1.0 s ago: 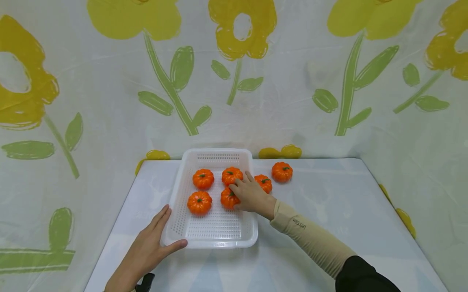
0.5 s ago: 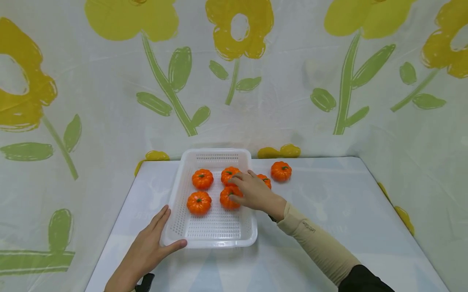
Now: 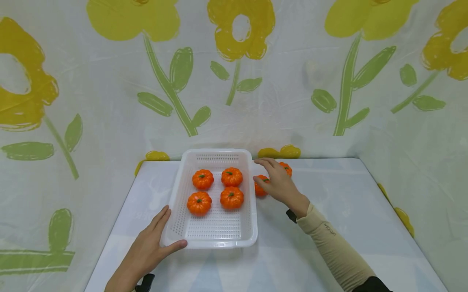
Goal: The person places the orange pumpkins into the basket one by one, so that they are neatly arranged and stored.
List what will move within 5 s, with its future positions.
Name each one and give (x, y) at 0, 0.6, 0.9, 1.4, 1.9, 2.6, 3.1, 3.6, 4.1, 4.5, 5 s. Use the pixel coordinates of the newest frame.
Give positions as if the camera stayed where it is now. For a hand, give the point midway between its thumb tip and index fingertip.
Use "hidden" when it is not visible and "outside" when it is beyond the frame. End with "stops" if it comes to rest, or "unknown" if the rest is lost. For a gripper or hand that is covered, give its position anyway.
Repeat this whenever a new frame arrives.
small orange pumpkin: (284, 170) (284, 170) (284, 170) (280, 171) (281, 172) (283, 171) (282, 167) (272, 160) (257, 163) (240, 167) (217, 174)
right hand: (253, 171) (280, 166) (284, 168) (281, 171) (281, 171) (283, 171) (282, 167) (272, 161) (256, 164) (240, 168) (216, 175)

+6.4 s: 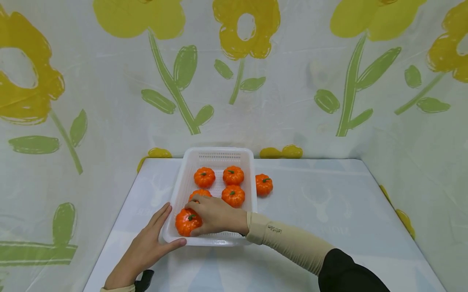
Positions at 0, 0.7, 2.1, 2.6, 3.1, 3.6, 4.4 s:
right hand: (185, 223) (190, 225) (197, 216) (215, 198) (246, 180) (266, 177) (265, 181)

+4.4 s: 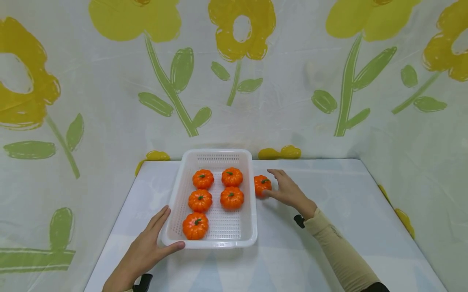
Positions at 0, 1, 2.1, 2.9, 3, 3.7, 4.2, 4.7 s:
small orange pumpkin: (262, 187) (263, 185) (267, 170) (251, 176) (249, 179) (237, 197) (235, 208) (234, 216)
right hand: (264, 182) (261, 186) (267, 170) (251, 177) (248, 180) (236, 199) (232, 210) (231, 217)

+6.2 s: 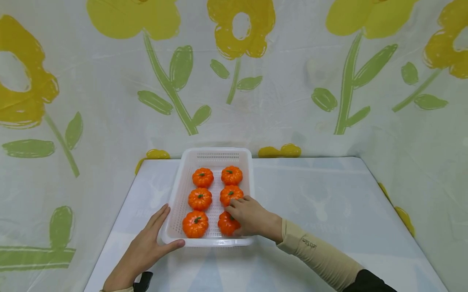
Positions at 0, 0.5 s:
right hand: (226, 224) (230, 206)

